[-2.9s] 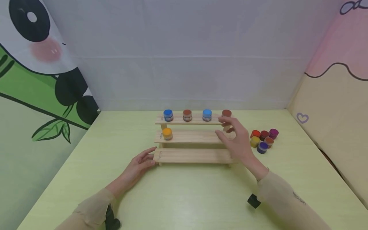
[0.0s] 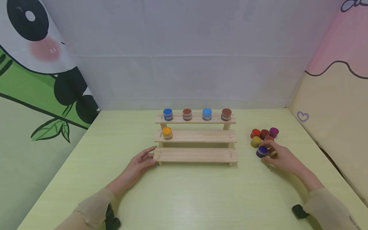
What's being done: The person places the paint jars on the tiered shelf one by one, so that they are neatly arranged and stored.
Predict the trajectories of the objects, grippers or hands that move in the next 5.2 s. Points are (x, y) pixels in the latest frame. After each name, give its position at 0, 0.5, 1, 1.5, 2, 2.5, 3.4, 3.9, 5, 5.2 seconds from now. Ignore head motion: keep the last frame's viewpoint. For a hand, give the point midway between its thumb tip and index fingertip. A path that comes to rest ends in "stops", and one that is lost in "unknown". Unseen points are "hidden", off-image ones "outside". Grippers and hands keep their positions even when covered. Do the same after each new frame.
dark violet paint jar: (262, 151) (260, 151) (258, 144) (251, 140) (241, 135) (229, 133) (211, 132) (200, 132) (187, 133) (187, 132)
right hand: (255, 152) (255, 151) (251, 145) (245, 140) (235, 135) (223, 132) (205, 131) (194, 131) (182, 131) (182, 131)

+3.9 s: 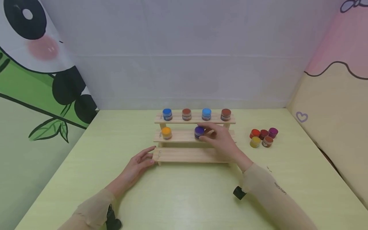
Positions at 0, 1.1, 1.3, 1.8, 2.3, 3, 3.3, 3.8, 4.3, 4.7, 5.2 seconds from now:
dark violet paint jar: (200, 132) (186, 133) stops
right hand: (194, 131) (181, 131) (182, 131) (182, 132) (182, 132) (184, 131) (190, 132) (207, 132) (229, 131) (241, 134) (246, 138)

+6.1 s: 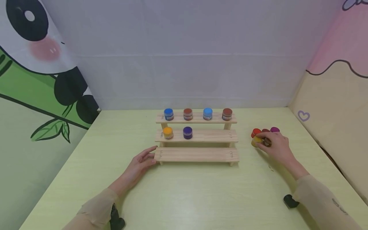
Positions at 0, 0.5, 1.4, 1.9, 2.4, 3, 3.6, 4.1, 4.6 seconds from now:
mustard yellow paint jar: (256, 142) (255, 143) (255, 138) (255, 133) (254, 131) (244, 131) (230, 130) (221, 130) (215, 130)
right hand: (250, 141) (249, 142) (248, 138) (248, 132) (247, 130) (238, 129) (224, 128) (215, 129) (208, 129)

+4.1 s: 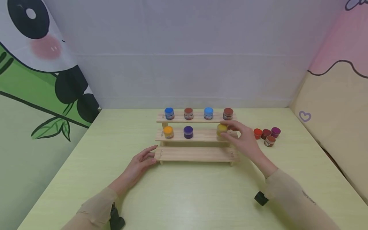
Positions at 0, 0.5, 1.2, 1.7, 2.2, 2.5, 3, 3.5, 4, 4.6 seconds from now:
mustard yellow paint jar: (222, 130) (215, 130) (210, 131) stops
right hand: (216, 128) (209, 128) (204, 129) (203, 131) (202, 130) (202, 130) (202, 131) (203, 130) (203, 130) (222, 125)

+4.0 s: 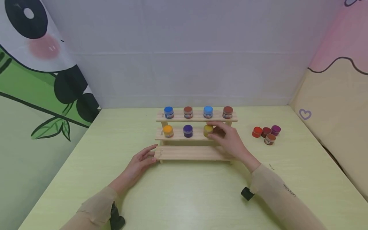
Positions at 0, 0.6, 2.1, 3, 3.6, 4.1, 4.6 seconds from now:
right hand: (203, 130) (221, 124) (258, 125) (265, 137) (262, 141) stops

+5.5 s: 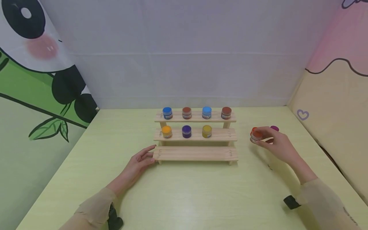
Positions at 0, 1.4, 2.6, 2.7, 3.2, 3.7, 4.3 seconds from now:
orange-brown paint jar: (256, 137) (233, 131) (228, 132) stops
right hand: (248, 136) (226, 129) (221, 130) stops

